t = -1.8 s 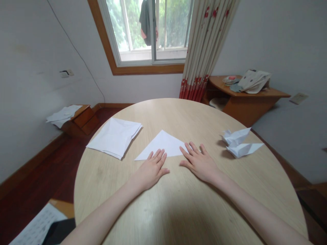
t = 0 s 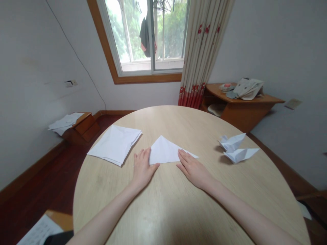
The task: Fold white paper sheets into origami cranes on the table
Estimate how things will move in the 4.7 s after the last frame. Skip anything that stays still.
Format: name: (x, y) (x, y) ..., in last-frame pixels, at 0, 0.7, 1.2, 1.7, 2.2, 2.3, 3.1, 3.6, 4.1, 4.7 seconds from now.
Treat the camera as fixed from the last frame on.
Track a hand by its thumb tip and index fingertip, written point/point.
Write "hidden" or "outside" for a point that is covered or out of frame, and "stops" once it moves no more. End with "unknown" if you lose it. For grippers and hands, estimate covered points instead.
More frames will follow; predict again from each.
white square paper sheet: (165, 151) (166, 152) (168, 150) (168, 152) (166, 149) (166, 150) (168, 151) (168, 153) (170, 158) (170, 160)
left hand: (156, 162)/(152, 149) (153, 158)/(152, 145) (155, 160)/(159, 157) (159, 166)/(167, 163) (169, 174)/(170, 170) (169, 174)/(170, 170) (167, 176)/(166, 164) (158, 162)/(160, 162) (157, 161)/(157, 164) (159, 162)/(152, 166)
right hand: (177, 165)/(176, 153) (177, 164)/(176, 152) (178, 163)/(178, 147) (182, 168)/(176, 157) (179, 169)/(170, 161) (175, 172)/(168, 164) (180, 162)/(174, 158) (187, 157)/(187, 166) (187, 156)/(185, 162) (184, 156)/(188, 161)

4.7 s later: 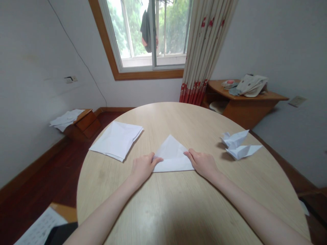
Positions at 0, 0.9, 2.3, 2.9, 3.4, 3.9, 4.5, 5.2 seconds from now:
left hand: (160, 158)/(153, 162) (157, 158)/(159, 155) (169, 169)/(170, 155) (160, 167)/(168, 158) (151, 169)/(158, 155) (145, 172)/(153, 155) stops
right hand: (185, 152)/(190, 157) (189, 151)/(191, 153) (175, 167)/(172, 153) (181, 166)/(174, 154) (190, 167)/(186, 148) (198, 170)/(191, 147) (199, 168)/(192, 148) (196, 157)/(192, 147)

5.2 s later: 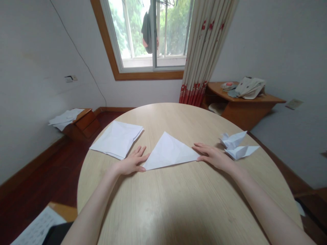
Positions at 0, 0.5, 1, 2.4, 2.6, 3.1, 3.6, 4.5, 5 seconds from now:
white square paper sheet: (169, 152) (169, 152) (169, 150) (170, 160) (170, 159) (174, 149) (176, 152) stops
left hand: (143, 170)/(151, 154) (142, 168)/(153, 152) (150, 162)/(155, 150) (159, 166)/(163, 157) (158, 161)/(163, 157) (174, 180)/(174, 166) (170, 174)/(170, 163) (171, 174)/(169, 166) (170, 169)/(167, 166)
right hand: (196, 157)/(191, 147) (195, 155)/(189, 148) (194, 152)/(191, 151) (188, 162)/(176, 159) (186, 163)/(175, 159) (182, 164)/(176, 155) (180, 167)/(172, 159) unknown

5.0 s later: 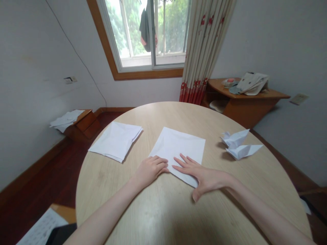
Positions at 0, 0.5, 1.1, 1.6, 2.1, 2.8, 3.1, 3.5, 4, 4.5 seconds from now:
left hand: (170, 171)/(167, 167) (167, 164)/(167, 167) (165, 162)/(166, 164) (168, 168)/(167, 168) (164, 164)/(160, 168) (168, 171)/(164, 172) (170, 173)/(167, 173) (175, 181)/(170, 182) (176, 191)/(172, 190) (173, 197)/(170, 190)
right hand: (191, 204)/(172, 166) (189, 184)/(175, 165) (192, 177)/(173, 168) (182, 162)/(181, 165) (188, 151)/(192, 159) (194, 149)/(194, 139) (185, 165)/(176, 161) (183, 167)/(181, 168) (185, 171)/(183, 173) (185, 171)/(178, 172)

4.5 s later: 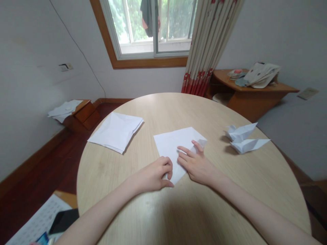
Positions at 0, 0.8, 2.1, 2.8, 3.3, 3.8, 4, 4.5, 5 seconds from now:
white square paper sheet: (177, 150) (177, 149) (176, 150) (172, 148) (170, 149) (169, 148) (169, 148) (165, 147) (165, 145)
left hand: (173, 187)/(171, 181) (178, 184)/(182, 176) (177, 183)/(180, 173) (178, 180)/(179, 172) (178, 178)/(178, 173) (177, 173)/(178, 170) (177, 172)/(179, 166) (175, 171)/(177, 163) (174, 169)/(178, 162)
right hand: (186, 163)/(179, 164) (181, 161)/(180, 164) (180, 160)/(176, 158) (183, 157)/(186, 162) (180, 158)/(184, 162) (183, 158)/(189, 160) (186, 157)/(191, 160) (185, 155)/(189, 156) (183, 157)/(189, 161)

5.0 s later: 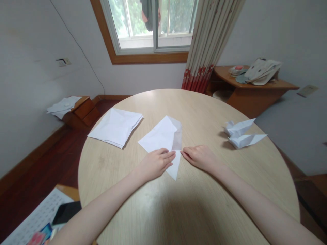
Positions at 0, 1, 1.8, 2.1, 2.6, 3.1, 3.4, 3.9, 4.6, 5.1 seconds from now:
white square paper sheet: (164, 141) (164, 141) (164, 141) (164, 141) (167, 143) (167, 145) (168, 144) (169, 143) (165, 145) (163, 161)
left hand: (173, 163)/(176, 157) (170, 163)/(176, 157) (170, 163)/(177, 156) (170, 164)/(176, 157) (172, 168)/(175, 160) (172, 161)/(171, 163) (171, 159)/(169, 159) (175, 190)/(180, 160) (173, 162)/(170, 168) (175, 160)/(171, 168)
right hand: (182, 152)/(188, 156) (181, 167)/(187, 174) (179, 178)/(186, 185) (177, 172)/(186, 181) (180, 155)/(174, 154) (179, 154)/(169, 148) (179, 154)/(178, 155) (188, 156)/(181, 158) (183, 154)/(180, 155) (183, 149)/(183, 155)

